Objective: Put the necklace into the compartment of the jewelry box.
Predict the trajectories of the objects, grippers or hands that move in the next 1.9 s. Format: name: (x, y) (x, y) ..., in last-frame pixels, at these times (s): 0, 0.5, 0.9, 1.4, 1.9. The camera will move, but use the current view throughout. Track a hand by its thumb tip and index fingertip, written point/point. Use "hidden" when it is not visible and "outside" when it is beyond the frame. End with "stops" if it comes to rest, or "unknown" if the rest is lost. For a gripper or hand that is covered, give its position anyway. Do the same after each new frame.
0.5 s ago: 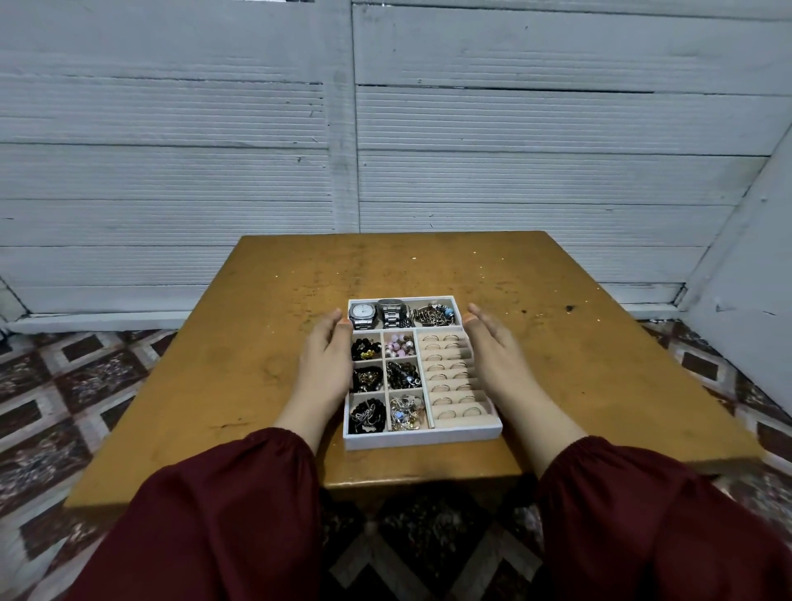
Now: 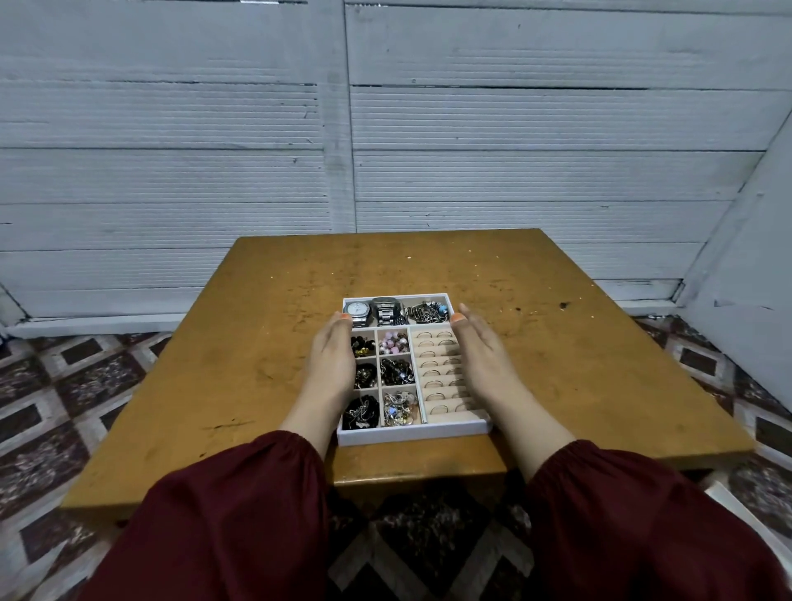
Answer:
white jewelry box tray with jewelry: (406, 366) (409, 325) (407, 293) (404, 276) (406, 272)
left hand: (344, 312)/(341, 306) (359, 275)/(361, 282) (365, 246)/(358, 254) (364, 235)/(356, 240) (364, 258)/(356, 254)
right hand: (453, 311)/(458, 298) (453, 274)/(454, 269) (448, 245)/(450, 244) (445, 231)/(445, 233) (448, 256)/(443, 252)

